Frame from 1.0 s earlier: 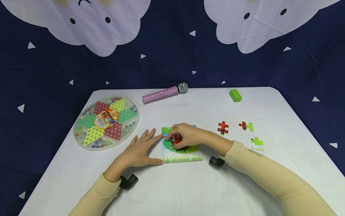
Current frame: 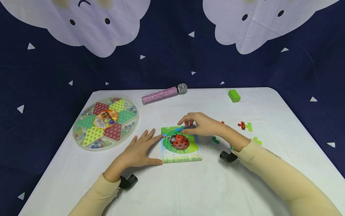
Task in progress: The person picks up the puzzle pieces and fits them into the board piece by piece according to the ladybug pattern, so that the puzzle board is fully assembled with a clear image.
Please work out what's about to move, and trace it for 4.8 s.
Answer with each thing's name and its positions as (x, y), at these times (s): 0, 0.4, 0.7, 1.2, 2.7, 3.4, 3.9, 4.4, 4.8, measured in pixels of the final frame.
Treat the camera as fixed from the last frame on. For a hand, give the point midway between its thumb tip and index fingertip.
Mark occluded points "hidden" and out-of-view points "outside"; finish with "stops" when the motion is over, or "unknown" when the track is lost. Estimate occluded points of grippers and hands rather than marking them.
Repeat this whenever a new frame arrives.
red black-spotted puzzle piece: (223, 123) (223, 123) (223, 123) (223, 123) (223, 127) (222, 127) (217, 125) (209, 125) (202, 127)
right hand: (181, 129) (197, 122) (207, 119) (221, 122) (223, 129) (222, 129) (217, 127) (209, 127) (203, 128)

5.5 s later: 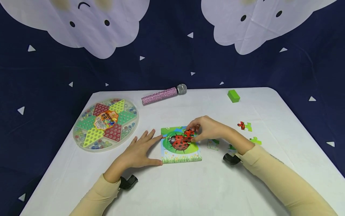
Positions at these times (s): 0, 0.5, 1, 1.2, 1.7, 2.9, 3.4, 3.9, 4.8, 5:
red black-spotted puzzle piece: (189, 133) (181, 140) (180, 142) stops
right hand: (190, 137) (182, 143) (180, 144) (180, 144) (180, 144) (187, 138) (211, 125) (234, 122) (245, 126) (245, 126)

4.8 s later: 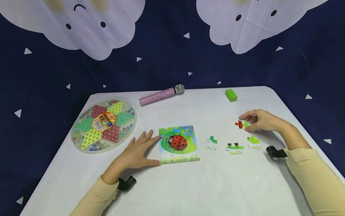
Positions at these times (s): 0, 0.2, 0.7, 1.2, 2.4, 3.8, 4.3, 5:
red and light green puzzle piece: (243, 125) (242, 125) (243, 125) (242, 124) (215, 127) (189, 141) stops
right hand: (242, 125) (242, 125) (243, 126) (242, 126) (217, 128) (190, 144) stops

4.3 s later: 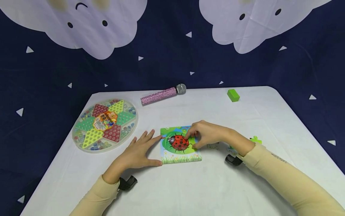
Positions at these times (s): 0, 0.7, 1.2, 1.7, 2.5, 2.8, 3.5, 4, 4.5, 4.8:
green and pale blue corner puzzle piece: (213, 146) (213, 146) (213, 146) (213, 146) (213, 146) (213, 146) (213, 143) (213, 143) (209, 142) (203, 142)
right hand: (190, 145) (190, 145) (189, 145) (192, 141) (206, 139) (210, 141) (214, 145) (214, 146) (211, 146) (205, 145)

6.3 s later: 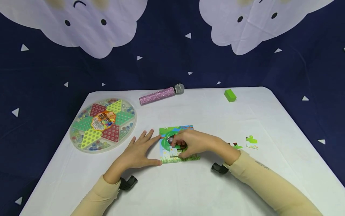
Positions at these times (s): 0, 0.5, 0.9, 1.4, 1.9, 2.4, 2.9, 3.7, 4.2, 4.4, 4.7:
green and pale blue corner puzzle piece: (175, 151) (172, 153) (171, 154) stops
right hand: (177, 153) (174, 155) (173, 156) (170, 156) (170, 156) (170, 156) (170, 156) (175, 155) (205, 146) (215, 145) (228, 147)

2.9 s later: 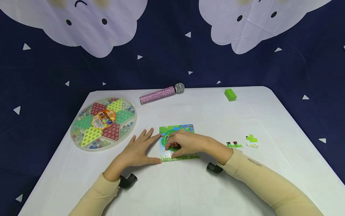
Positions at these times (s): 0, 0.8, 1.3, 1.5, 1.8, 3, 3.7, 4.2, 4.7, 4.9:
puzzle piece with ladybug legs and grass: (234, 145) (234, 145) (234, 145) (234, 145) (234, 145) (236, 146) (227, 145) (212, 144) (196, 145) (191, 146)
right hand: (169, 155) (174, 153) (205, 144) (215, 144) (228, 146) (234, 149) (226, 147) (212, 145) (197, 146) (192, 148)

